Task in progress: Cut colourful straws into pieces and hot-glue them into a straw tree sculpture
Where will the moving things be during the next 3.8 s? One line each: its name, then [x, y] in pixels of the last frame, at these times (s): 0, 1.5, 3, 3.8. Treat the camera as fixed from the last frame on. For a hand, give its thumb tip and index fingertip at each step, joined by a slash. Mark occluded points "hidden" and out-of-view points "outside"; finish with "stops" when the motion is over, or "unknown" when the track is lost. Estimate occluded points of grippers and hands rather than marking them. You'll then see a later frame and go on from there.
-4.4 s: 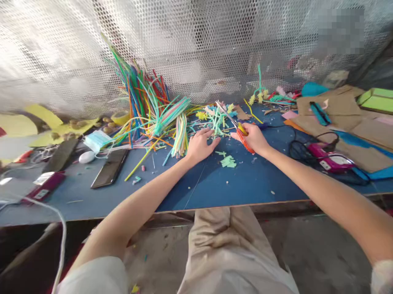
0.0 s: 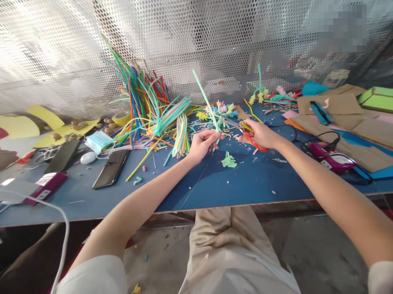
scissors with red and yellow handles: [244, 131] [242, 143] [239, 127] [254, 120]
long mint green straw: [206, 100] [231, 104] hidden [219, 107]
short mint green straw piece: [219, 133] [222, 143] hidden hidden
left hand: [221, 134]/[222, 136] [226, 141]/[225, 144] [224, 148]/[219, 138] [213, 130]/[212, 129]
right hand: [235, 142]/[246, 133] [235, 153]/[238, 148] [236, 136]/[248, 135] [251, 125]/[260, 126]

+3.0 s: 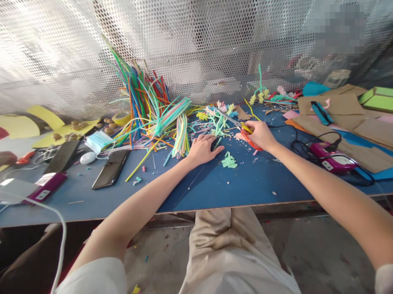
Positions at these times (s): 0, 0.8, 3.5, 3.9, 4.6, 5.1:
scissors with red and yellow handles: [239, 127] [255, 120] [263, 127] stops
long mint green straw: hidden [220, 107] [203, 100] [244, 112] [242, 104] [240, 115]
left hand: [224, 148]/[220, 139] [213, 130]/[212, 129] [217, 132]/[217, 136] [227, 143]/[226, 147] [228, 155]/[231, 156] [227, 150]/[229, 150]
right hand: [236, 136]/[248, 136] [251, 125]/[260, 126] [242, 143]/[238, 113] [225, 133]/[223, 136] [233, 130]/[233, 135] [235, 125]/[234, 128]

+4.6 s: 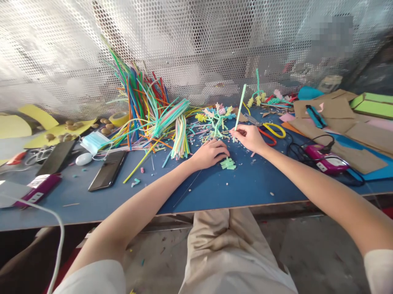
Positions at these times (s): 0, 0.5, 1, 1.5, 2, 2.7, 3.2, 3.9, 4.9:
scissors with red and yellow handles: [263, 128] [263, 128] [263, 128] [263, 128] [263, 128] [263, 128] [261, 132] [252, 124] [238, 142]
long mint green straw: [241, 107] [238, 118] [242, 104] [239, 113] [246, 119] [243, 117] [211, 106] [204, 104] [234, 104]
left hand: [227, 156]/[230, 158] [226, 151]/[227, 152] [226, 151]/[229, 152] [226, 147]/[228, 147] [226, 147]/[229, 148] [229, 147]/[228, 150] [219, 135]/[218, 135] [213, 130]/[213, 132] [220, 138]/[220, 139]
right hand: [231, 132]/[232, 137] [234, 128]/[232, 130] [232, 129]/[231, 130] [228, 138]/[229, 135] [225, 142]/[229, 139] [224, 142]/[227, 140] [258, 132]/[267, 121] [247, 132]/[254, 120] [233, 153]/[239, 147]

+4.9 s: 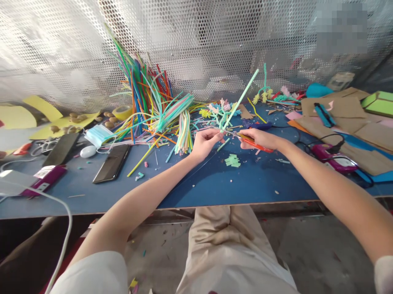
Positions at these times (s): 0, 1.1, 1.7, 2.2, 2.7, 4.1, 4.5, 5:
scissors with red and yellow handles: [245, 138] [245, 141] [258, 113] [262, 118] [286, 126] stops
long mint green straw: [241, 99] [238, 104] [237, 133] [237, 133] hidden [236, 125] stops
left hand: [225, 133]/[225, 135] [228, 135]/[227, 137] [233, 149]/[234, 146] [234, 154]/[234, 144] [232, 150]/[229, 144] [223, 142]/[223, 144] stops
right hand: [238, 150]/[244, 144] [235, 152]/[244, 146] [253, 121]/[263, 120] [258, 123]/[259, 122] [232, 139]/[231, 140] [246, 125]/[245, 127] [240, 133]/[239, 132] [244, 126]/[244, 125]

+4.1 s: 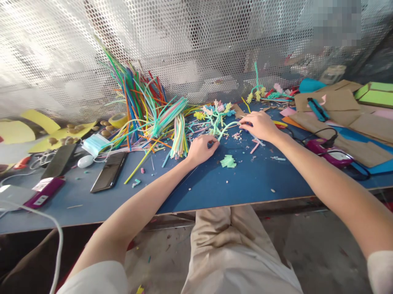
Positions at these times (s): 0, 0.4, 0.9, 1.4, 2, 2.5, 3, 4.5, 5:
long mint green straw: [228, 127] [227, 127] [228, 129] [232, 135] [234, 134] [244, 109] [241, 112] [239, 107] [239, 106]
left hand: [217, 143]/[218, 146] [218, 141]/[218, 143] [217, 141]/[218, 144] [223, 147]/[223, 149] [227, 150]/[226, 152] [227, 158]/[233, 159] [222, 165]/[236, 158] [222, 166]/[234, 160] [225, 165]/[232, 159]
right hand: [240, 125]/[239, 127] [234, 133]/[233, 133] [238, 126]/[237, 126] [239, 126]/[237, 126] [240, 124]/[240, 124] [240, 121]/[240, 123] [238, 124]/[239, 125] [237, 126]/[237, 128] [236, 127]/[238, 129]

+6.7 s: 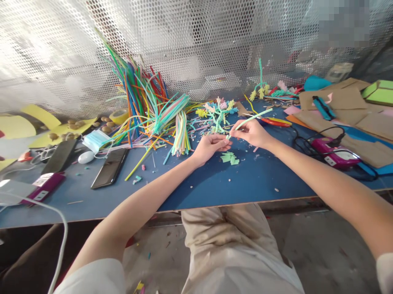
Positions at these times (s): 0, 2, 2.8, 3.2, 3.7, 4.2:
scissors with red and yellow handles: [270, 121] [256, 112] [240, 137] [240, 136] [239, 130] [244, 117]
long mint green straw: [252, 118] [204, 99] [234, 102] [236, 103] [234, 98] [233, 129]
left hand: [231, 141]/[229, 141] [209, 124]/[208, 126] [219, 130]/[217, 133] [221, 131]/[221, 134] [221, 132]/[221, 135] [227, 145]/[230, 142]
right hand: [229, 135]/[231, 135] [248, 120]/[257, 117] [230, 147]/[239, 142] [230, 148]/[240, 141] [228, 137]/[244, 133] [238, 125]/[249, 126]

